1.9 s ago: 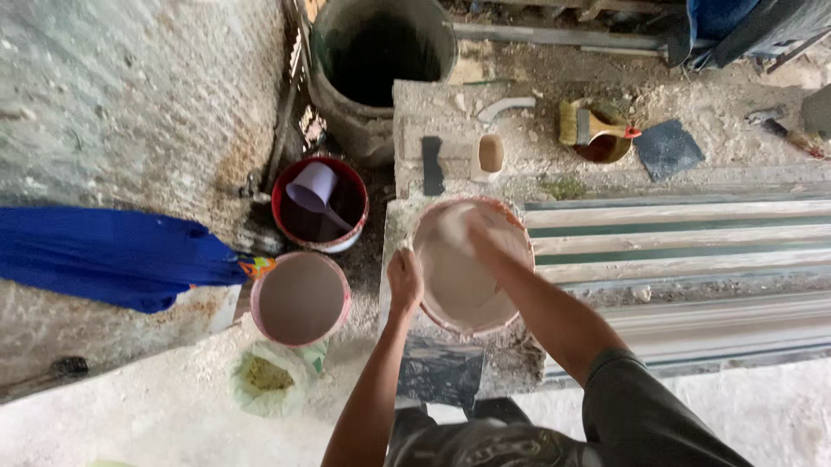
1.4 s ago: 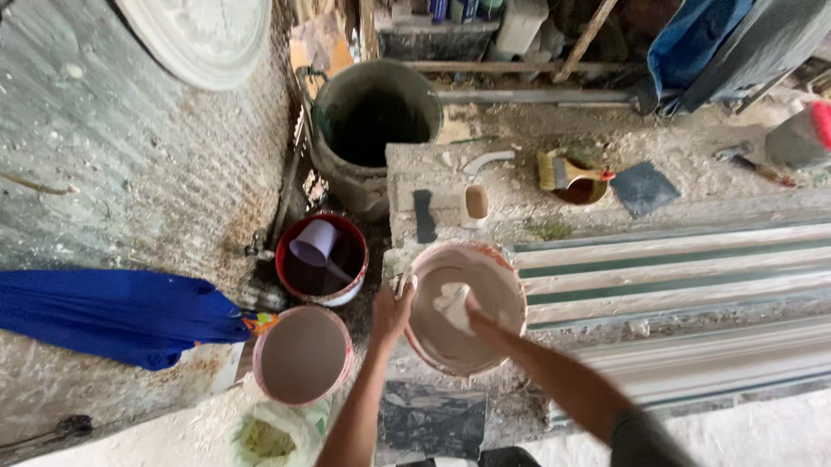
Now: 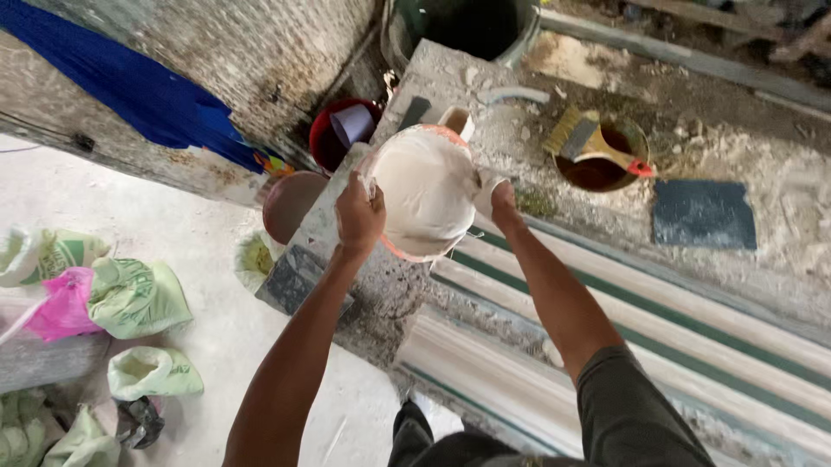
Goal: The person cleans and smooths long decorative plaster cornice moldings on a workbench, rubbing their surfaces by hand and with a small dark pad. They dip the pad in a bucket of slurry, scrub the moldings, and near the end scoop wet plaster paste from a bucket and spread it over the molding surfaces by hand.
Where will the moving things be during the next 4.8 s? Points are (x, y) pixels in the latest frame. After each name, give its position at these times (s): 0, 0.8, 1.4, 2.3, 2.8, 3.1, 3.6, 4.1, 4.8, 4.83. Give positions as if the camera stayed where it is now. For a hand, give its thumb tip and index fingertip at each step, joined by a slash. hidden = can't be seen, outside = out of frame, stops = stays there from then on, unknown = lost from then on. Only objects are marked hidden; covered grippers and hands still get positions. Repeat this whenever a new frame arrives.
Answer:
orange plastic plaster bucket: (419, 192) (480, 202) (714, 296) outside outside outside outside outside (632, 290) (615, 276)
left hand: (379, 183)/(360, 167) (453, 207)/(434, 186) (696, 307)/(686, 297) outside outside outside outside outside (648, 364)/(653, 364) (624, 351)/(629, 351)
right hand: (461, 181)/(468, 175) (525, 191)/(525, 174) (763, 274)/(769, 267) outside outside outside outside outside (668, 277)/(668, 255) (643, 267)/(644, 245)

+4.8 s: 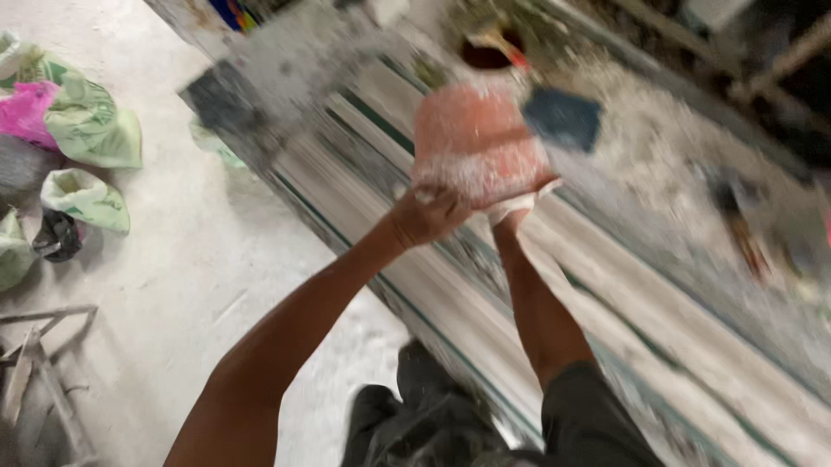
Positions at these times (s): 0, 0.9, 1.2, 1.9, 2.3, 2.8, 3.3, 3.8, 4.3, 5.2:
orange plastic plaster bucket: (480, 148) (241, 43) (256, 58) (283, 71) (293, 69) (305, 44) (274, 50) (272, 49) (271, 45) (305, 56)
left hand: (467, 211)/(468, 208) (202, 46)/(196, 50) (224, 52)/(214, 43) (260, 55)/(267, 31) (280, 62)/(288, 32) (274, 22)/(268, 23) (224, 47)/(226, 42) (224, 46)/(223, 50) (225, 41)/(223, 44) (269, 28)/(279, 13)
right hand: (507, 151)/(520, 142) outside/(344, 10) (282, 56)/(288, 64) (275, 65)/(276, 73) (293, 57)/(274, 50) (330, 54)/(314, 40) (401, 80)/(396, 81) (402, 75)/(402, 86) (368, 72)/(370, 86) (250, 19)/(260, 25)

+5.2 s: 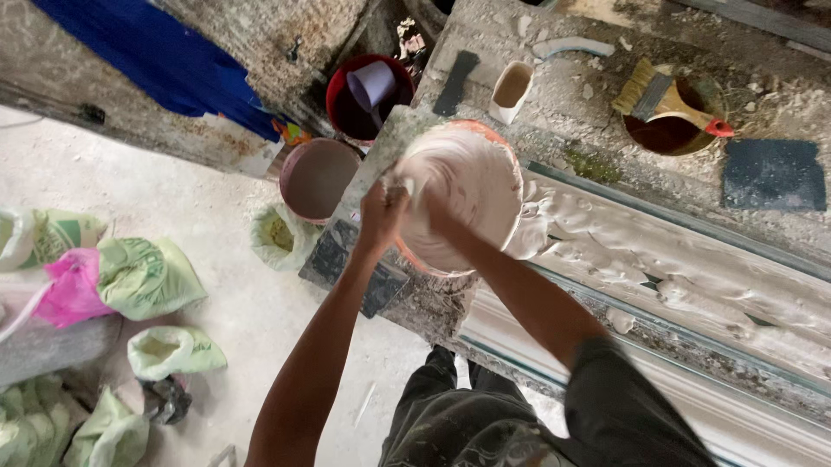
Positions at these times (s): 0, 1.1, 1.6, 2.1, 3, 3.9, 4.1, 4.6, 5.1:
orange plastic plaster bucket: (454, 197) (470, 227) (482, 229) (472, 201) (472, 218) (444, 210) (451, 215) (475, 222) (480, 236)
left hand: (405, 183)/(400, 155) (454, 194)/(459, 166) (474, 205)/(475, 177) (431, 168)/(422, 158) (434, 180)/(422, 172) (382, 191)/(387, 180) (388, 196)/(390, 179) (426, 191)/(427, 190) (435, 200)/(438, 170)
right hand: (391, 188)/(385, 178) (437, 203)/(426, 195) (457, 194)/(443, 184) (486, 212)/(478, 225) (487, 186)/(481, 189) (558, 187)/(549, 185) (588, 157)/(582, 162) (491, 192)/(481, 201) (460, 221)/(452, 229)

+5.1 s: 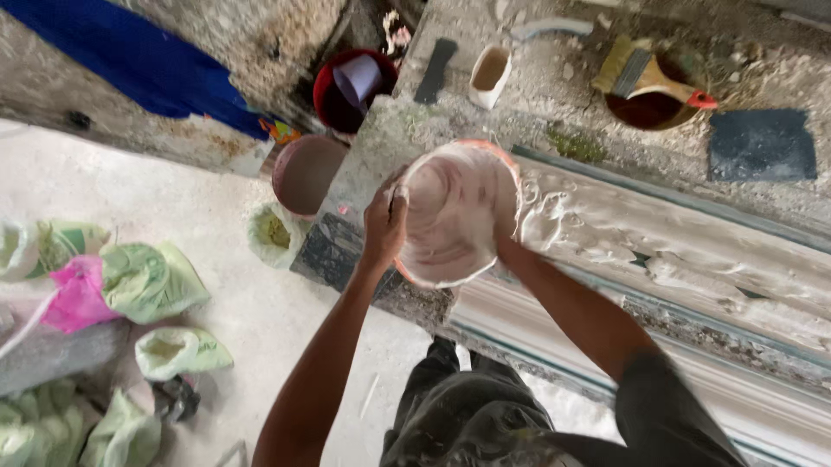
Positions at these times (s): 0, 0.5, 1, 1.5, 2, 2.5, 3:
orange plastic plaster bucket: (453, 213) (461, 212) (473, 220) (415, 189) (377, 172) stops
left hand: (404, 177)/(406, 147) (423, 177)/(422, 147) (438, 192)/(446, 166) (347, 172)/(354, 170) (312, 204)/(318, 198) (472, 169)/(531, 157) (602, 173)/(588, 209)
right hand: (440, 201)/(433, 210) (424, 190)/(415, 199) (450, 185)/(434, 191) (479, 177)/(450, 177) (580, 120)/(555, 118) (548, 168)/(553, 124) (538, 217)/(540, 205)

